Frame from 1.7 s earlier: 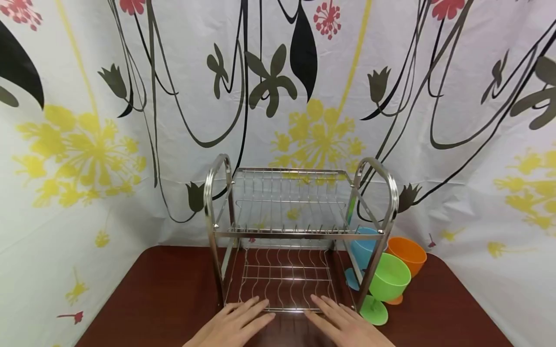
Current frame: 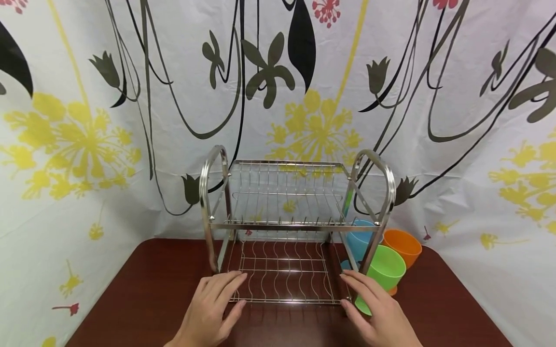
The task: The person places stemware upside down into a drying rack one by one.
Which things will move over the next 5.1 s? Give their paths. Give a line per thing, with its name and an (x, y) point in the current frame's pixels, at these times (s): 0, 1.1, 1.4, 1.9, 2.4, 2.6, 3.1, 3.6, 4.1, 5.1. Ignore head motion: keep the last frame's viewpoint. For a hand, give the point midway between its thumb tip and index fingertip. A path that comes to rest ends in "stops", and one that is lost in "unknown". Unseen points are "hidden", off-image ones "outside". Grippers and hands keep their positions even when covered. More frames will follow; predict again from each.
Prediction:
left hand: (249, 287) (218, 264) (214, 256) (218, 246) stops
right hand: (347, 289) (382, 275) (390, 273) (397, 268) (396, 268) (393, 266) (393, 266) (402, 265) (406, 270) (403, 277)

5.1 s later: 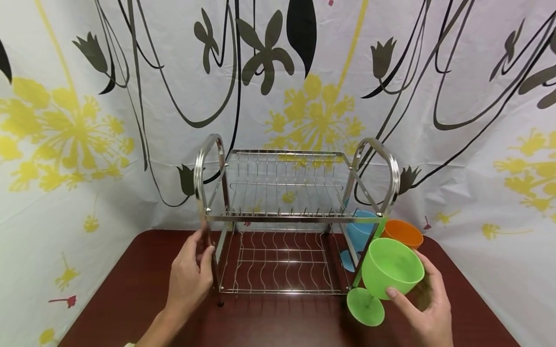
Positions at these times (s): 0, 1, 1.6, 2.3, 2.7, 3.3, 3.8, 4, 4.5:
green plastic goblet: (388, 274) (345, 273) (341, 274) (336, 272) (332, 270) (328, 269) (320, 270) (317, 272) (308, 276)
left hand: (213, 241) (214, 240) (214, 241) (214, 239) (214, 241) (218, 251) (252, 256) (260, 255) (277, 257)
right hand: (406, 271) (362, 269) (356, 269) (351, 269) (347, 268) (340, 268) (330, 272) (328, 275) (320, 280)

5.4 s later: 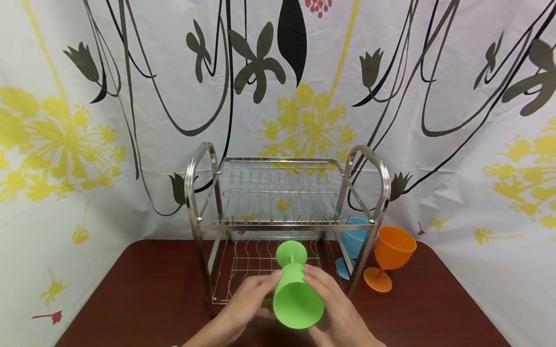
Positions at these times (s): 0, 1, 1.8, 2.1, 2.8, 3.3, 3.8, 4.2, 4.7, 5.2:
green plastic goblet: (296, 289) (295, 288) (299, 288) (301, 290) (303, 291) (308, 288) (317, 280) (326, 271) (333, 270) (342, 258)
left hand: (291, 279) (293, 286) (298, 297) (300, 299) (302, 301) (291, 297) (258, 275) (241, 266) (221, 260) (208, 255)
right hand: (309, 299) (307, 304) (308, 295) (306, 297) (307, 299) (312, 297) (322, 289) (332, 274) (341, 274) (348, 260)

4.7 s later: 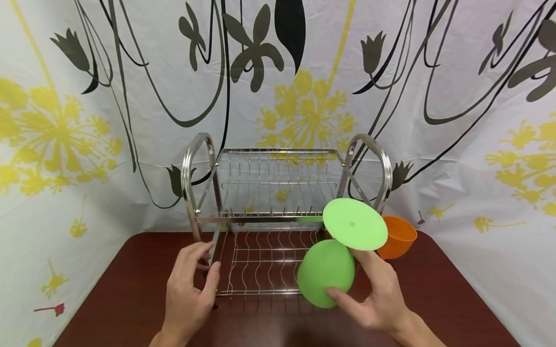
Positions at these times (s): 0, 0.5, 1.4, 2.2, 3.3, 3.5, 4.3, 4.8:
green plastic goblet: (333, 263) (342, 251) (351, 217) (327, 165) (325, 172) stops
left hand: (220, 254) (206, 248) (203, 238) (206, 239) stops
right hand: (341, 267) (349, 253) (367, 212) (334, 159) (330, 169) (330, 173) stops

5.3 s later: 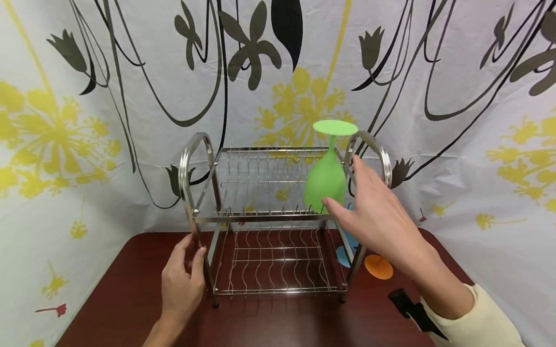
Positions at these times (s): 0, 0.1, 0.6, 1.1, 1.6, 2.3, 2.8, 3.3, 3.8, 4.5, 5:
orange plastic goblet: (379, 265) (379, 265) (379, 265) (379, 265) (379, 265) (379, 265) (379, 265) (379, 265) (379, 265) (379, 265) (380, 236)
right hand: (345, 173) (347, 177) (352, 189) (361, 200) (364, 221) (378, 227) (381, 229) (384, 239) (403, 246) (409, 239) (401, 235)

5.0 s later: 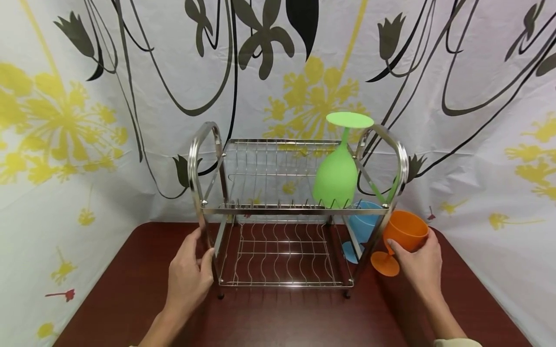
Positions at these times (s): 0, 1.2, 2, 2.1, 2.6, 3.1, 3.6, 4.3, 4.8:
orange plastic goblet: (402, 236) (407, 250) (402, 264) (401, 266) (389, 270) (370, 269) (350, 268) (327, 264) (320, 265)
left hand: (213, 239) (213, 240) (214, 241) (214, 241) (214, 242) (213, 243) (214, 244) (213, 244) (214, 251)
right hand: (412, 234) (417, 246) (417, 262) (416, 264) (401, 266) (381, 263) (362, 263) (335, 255) (326, 259)

